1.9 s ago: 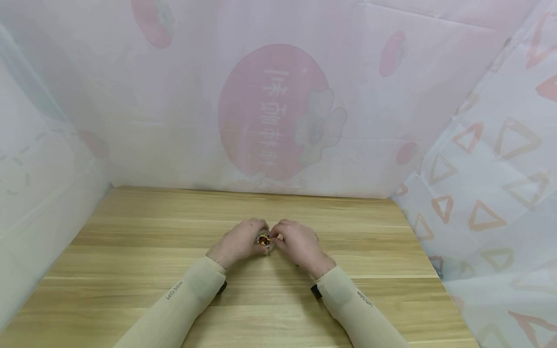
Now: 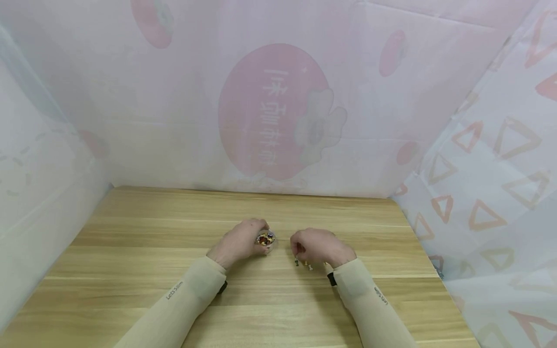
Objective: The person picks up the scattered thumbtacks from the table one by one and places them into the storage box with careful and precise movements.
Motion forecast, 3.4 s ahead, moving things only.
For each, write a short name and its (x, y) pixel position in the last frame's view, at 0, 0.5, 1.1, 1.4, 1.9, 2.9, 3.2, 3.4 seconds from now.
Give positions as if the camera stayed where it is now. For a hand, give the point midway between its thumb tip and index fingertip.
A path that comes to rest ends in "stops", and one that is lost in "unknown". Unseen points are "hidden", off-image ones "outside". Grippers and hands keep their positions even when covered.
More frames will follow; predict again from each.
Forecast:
green thumbtack: (296, 256) (285, 244) (271, 240) (269, 241) hidden hidden hidden hidden
right hand: (291, 254) (281, 245) (266, 242) (263, 241) (274, 245) (292, 262) (290, 261) unknown

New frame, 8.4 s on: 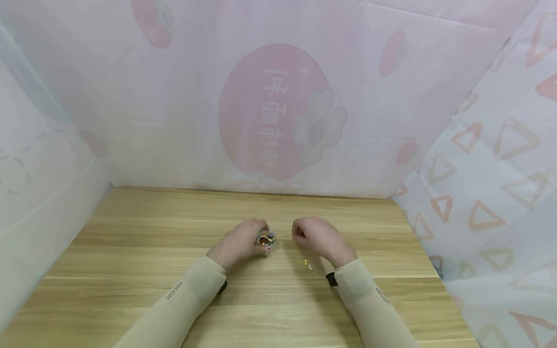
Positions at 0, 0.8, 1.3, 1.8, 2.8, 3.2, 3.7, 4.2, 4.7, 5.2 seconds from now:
pale yellow thumbtack: (294, 239) (272, 234) hidden hidden hidden hidden hidden hidden hidden hidden
yellow thumbtack: (305, 262) (305, 262) (305, 262) (305, 262) (305, 261) (297, 255) (278, 240) (268, 237) hidden hidden
right hand: (287, 237) (266, 235) (271, 238) (287, 249) (301, 260) (291, 253) (271, 242) (265, 236) (277, 239) (292, 250)

